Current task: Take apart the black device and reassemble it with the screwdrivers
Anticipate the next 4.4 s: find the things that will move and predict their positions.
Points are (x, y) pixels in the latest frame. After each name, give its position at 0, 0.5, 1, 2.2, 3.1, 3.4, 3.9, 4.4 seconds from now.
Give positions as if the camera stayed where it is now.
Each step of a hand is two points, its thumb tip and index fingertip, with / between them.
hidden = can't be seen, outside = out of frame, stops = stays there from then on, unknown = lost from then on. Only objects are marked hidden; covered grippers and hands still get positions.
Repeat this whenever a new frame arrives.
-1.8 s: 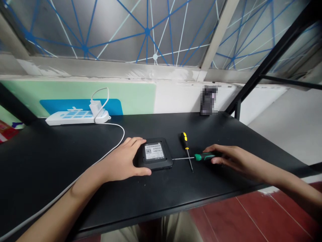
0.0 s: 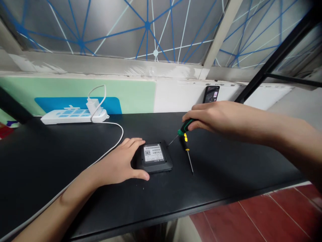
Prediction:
green-handled screwdriver: (181, 132) (189, 135) (200, 137) (192, 140) stops
left hand: (149, 175)/(146, 142) (149, 175)/(146, 142) (149, 175)/(145, 142) (149, 174)/(147, 140) (146, 176)/(145, 139) (146, 175)/(147, 140) (143, 173)/(147, 140) (142, 176)/(147, 141)
right hand: (188, 127)/(185, 127) (199, 131)/(195, 129) (209, 144)/(208, 141) (154, 138)/(158, 139) (155, 132)/(160, 142) (154, 130)/(159, 141) (160, 175)/(148, 137) (159, 177)/(149, 136)

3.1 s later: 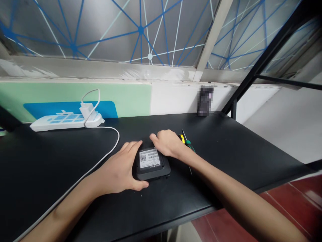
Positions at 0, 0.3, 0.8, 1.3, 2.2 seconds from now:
right hand: (152, 135)/(157, 145) (151, 133)/(156, 144) (158, 180)/(145, 140) (157, 182)/(145, 139) (156, 182)/(146, 139)

